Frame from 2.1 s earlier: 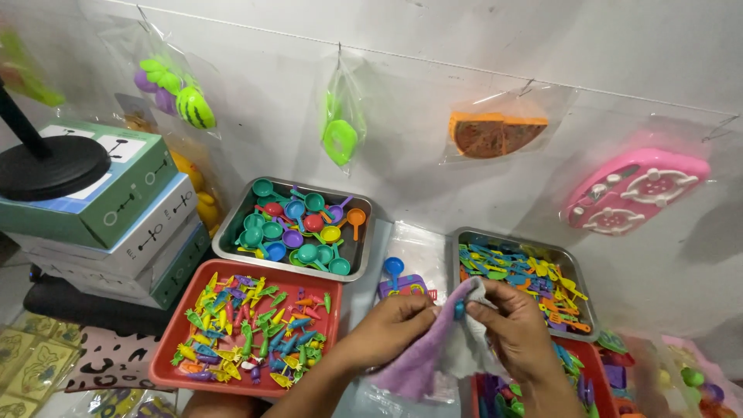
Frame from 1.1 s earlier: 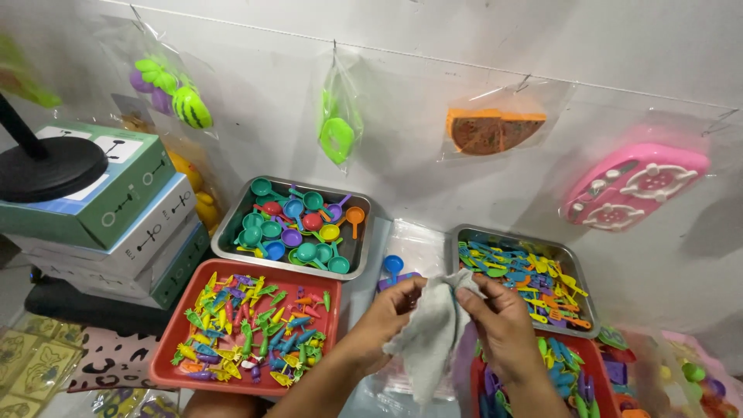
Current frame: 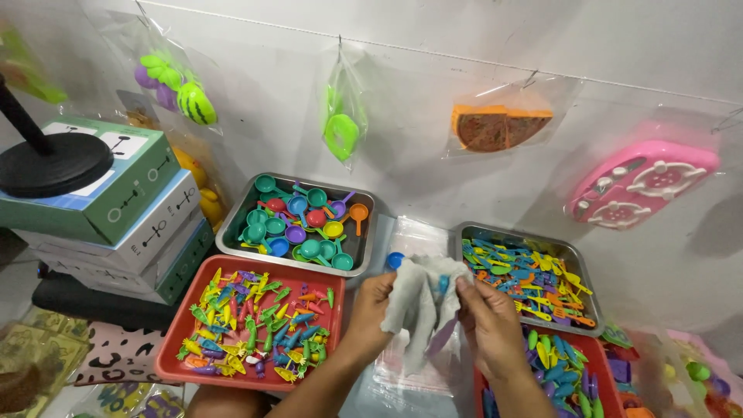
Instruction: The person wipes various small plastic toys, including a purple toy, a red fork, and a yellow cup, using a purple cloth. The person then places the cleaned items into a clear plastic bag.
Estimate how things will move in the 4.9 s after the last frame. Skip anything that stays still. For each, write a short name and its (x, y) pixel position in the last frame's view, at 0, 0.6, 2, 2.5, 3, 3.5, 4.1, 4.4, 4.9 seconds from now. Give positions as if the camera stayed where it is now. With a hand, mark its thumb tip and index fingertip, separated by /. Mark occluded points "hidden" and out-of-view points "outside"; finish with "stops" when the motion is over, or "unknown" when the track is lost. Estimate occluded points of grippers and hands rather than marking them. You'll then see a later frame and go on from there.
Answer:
purple and gray cloth: (420, 309) (423, 314) (428, 306) (429, 321) (427, 320) (428, 314) (437, 324) (424, 307) (429, 306)
small yellow plastic toy: hidden hidden (519, 313) (494, 306) (468, 298) (441, 290) (439, 291) (439, 291) (445, 286)
left hand: (414, 292)/(425, 287) (408, 288)/(419, 280) (412, 280)/(424, 272) (431, 305)/(440, 295) (427, 310)/(420, 306) (424, 300)/(431, 292) (429, 306)/(432, 295) (417, 294)/(426, 278) (414, 287)/(425, 286)
right hand: (464, 285)/(456, 279) (460, 284)/(457, 270) (535, 319)/(529, 308) (452, 309)/(447, 293) (453, 315)/(445, 299) (448, 305)/(443, 286) (455, 305)/(448, 287) (437, 311)/(439, 283) (459, 296)/(456, 282)

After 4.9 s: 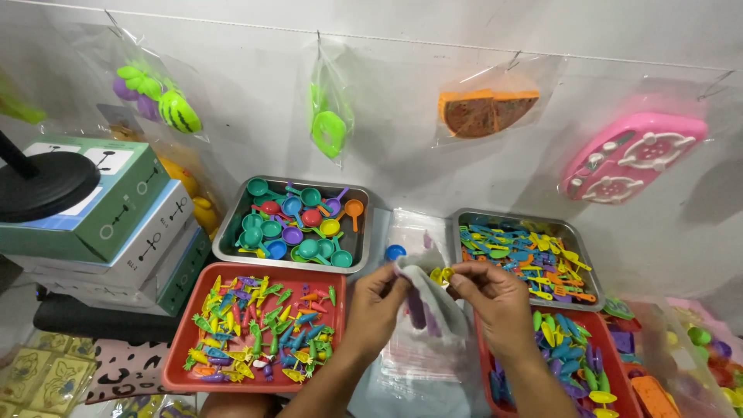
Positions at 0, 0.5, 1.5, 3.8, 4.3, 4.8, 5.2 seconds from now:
purple and gray cloth: (427, 297) (440, 319) (440, 335) hidden hidden (394, 285) (442, 304)
small yellow plastic toy: (441, 276) hidden hidden hidden hidden (417, 325) (417, 325)
yellow toy cup: hidden hidden hidden hidden (713, 397) (688, 322) (468, 278)
left hand: (411, 280)/(422, 278) (432, 301)/(440, 281) (432, 305)/(435, 295) unknown
right hand: (456, 285)/(452, 271) (453, 297)/(451, 282) (446, 299)/(439, 291) (727, 415)/(734, 403) (700, 401)/(721, 397) (673, 340)/(690, 316) (472, 300)/(463, 260)

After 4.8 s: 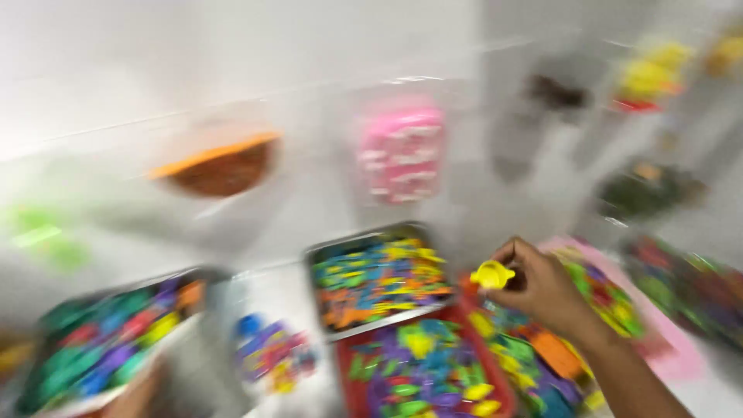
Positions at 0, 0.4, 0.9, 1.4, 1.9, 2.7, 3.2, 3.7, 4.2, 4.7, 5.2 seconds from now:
purple and gray cloth: (200, 372) (227, 386) outside (212, 398) (206, 385) (204, 381) (197, 400) (231, 375) (264, 343) (225, 382) (200, 391)
yellow toy cup: (491, 275) (233, 350) (268, 347) (249, 360) (223, 361) (195, 396) (205, 392) (197, 409) (207, 399) (221, 378) (235, 359)
left hand: (171, 348)/(195, 335) (185, 349)/(222, 367) outside/(156, 398) (173, 389)/(224, 349) (171, 407)/(203, 369) (196, 381)/(218, 378) (195, 397)/(225, 377) (239, 388)/(249, 370) (274, 383)/(274, 378) (215, 385)/(205, 357) (192, 382)/(200, 387)
right hand: (485, 296)/(492, 269) (248, 371)/(213, 337) (255, 374)/(235, 343) (242, 395)/(227, 342) (212, 404)/(207, 350) outside/(180, 385) outside/(180, 377) outside/(178, 384) outside/(189, 383) (238, 383)/(213, 346) (245, 382)/(222, 344)

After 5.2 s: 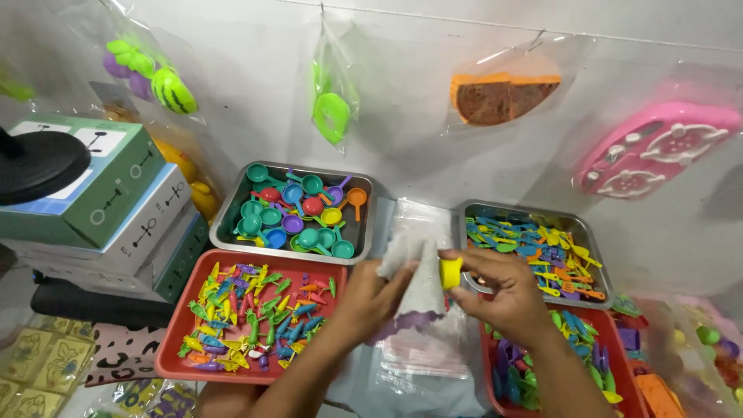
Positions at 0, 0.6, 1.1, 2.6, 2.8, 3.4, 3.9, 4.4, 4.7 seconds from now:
purple and gray cloth: (410, 284) (354, 230) (421, 261) (434, 277) (438, 285) (456, 279) (539, 227) (488, 215) (485, 226)
yellow toy cup: (450, 273) (445, 292) (439, 323) stops
left hand: (407, 275)/(409, 282) (368, 238)/(348, 227) (418, 263)/(411, 243) (397, 255)/(397, 250) (417, 278)/(407, 244) (421, 285)/(418, 257) (387, 264)/(378, 246) stops
right hand: (458, 295)/(448, 256) (448, 313)/(440, 281) (421, 298)/(435, 276) (473, 259)/(479, 263) (462, 265)/(466, 258) (481, 265)/(471, 255) (562, 228)/(565, 221) (497, 210)/(503, 194) (498, 217)/(522, 189)

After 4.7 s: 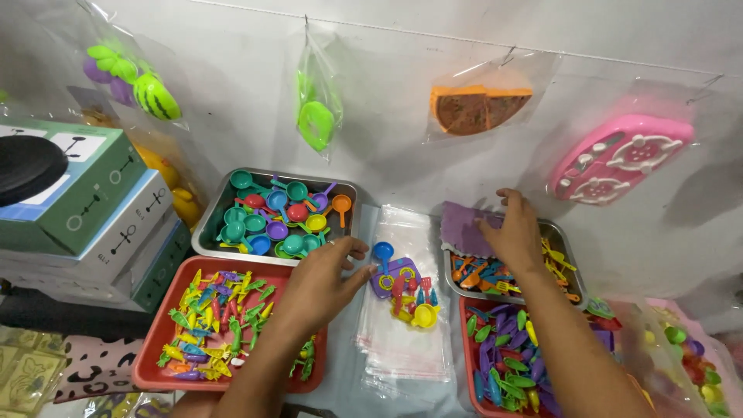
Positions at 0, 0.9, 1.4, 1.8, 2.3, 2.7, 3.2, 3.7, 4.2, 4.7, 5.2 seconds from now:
clear plastic bag: (404, 343) (383, 345) (388, 346) (390, 343) (395, 344) (397, 353) (394, 347) (314, 293) (396, 337) (406, 337) (406, 343)
left hand: (367, 273)/(364, 253) (373, 315)/(391, 311) (373, 324)/(388, 318) (372, 323)/(386, 323) (379, 316)/(388, 315) (380, 289)/(390, 294) (352, 259)/(357, 253) (308, 230)/(310, 215) (370, 257)/(363, 264) (402, 268)/(410, 259) (396, 267)/(397, 268)
right hand: (479, 221)/(502, 194) (401, 359)/(399, 348) (407, 335)/(404, 329) (405, 322)/(404, 305) (404, 299)/(402, 290) (403, 295)/(403, 286) (405, 292)/(404, 278) (380, 370)/(375, 337) (453, 343)/(401, 274) (432, 296)/(433, 263) (427, 288)/(461, 222)

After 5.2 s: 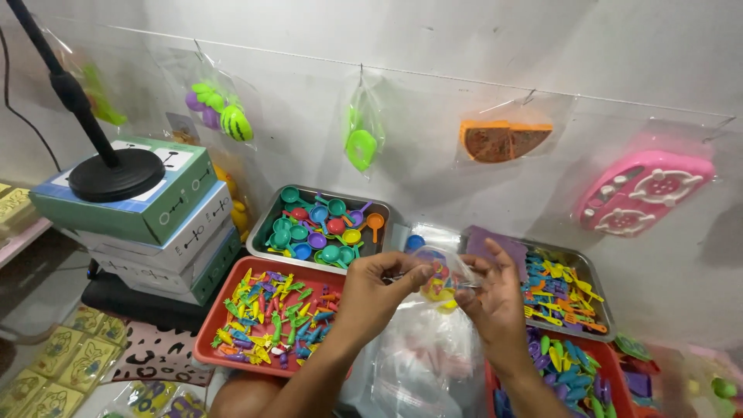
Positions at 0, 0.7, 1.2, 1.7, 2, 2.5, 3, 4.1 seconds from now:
clear plastic bag: (432, 337) (458, 327) (429, 333) (420, 328) (403, 313) (411, 313) (411, 318) (422, 335)
purple toy stove: (432, 267) (432, 267) (432, 267) (432, 267) (432, 267) (405, 254) (407, 236) (501, 235)
left hand: (427, 273)/(428, 275) (457, 311)/(476, 268) (436, 276)/(445, 271) (418, 260)/(429, 260) (369, 228)/(378, 228) (379, 238)/(386, 238) (376, 237)/(385, 236) (437, 288)/(446, 278)
right hand: (454, 297)/(489, 242) (451, 306)/(469, 258) (467, 296)/(451, 289) (445, 305)/(436, 290) (480, 281)/(485, 261) (422, 277)/(422, 250) (421, 260)/(429, 230) (515, 266)/(528, 240)

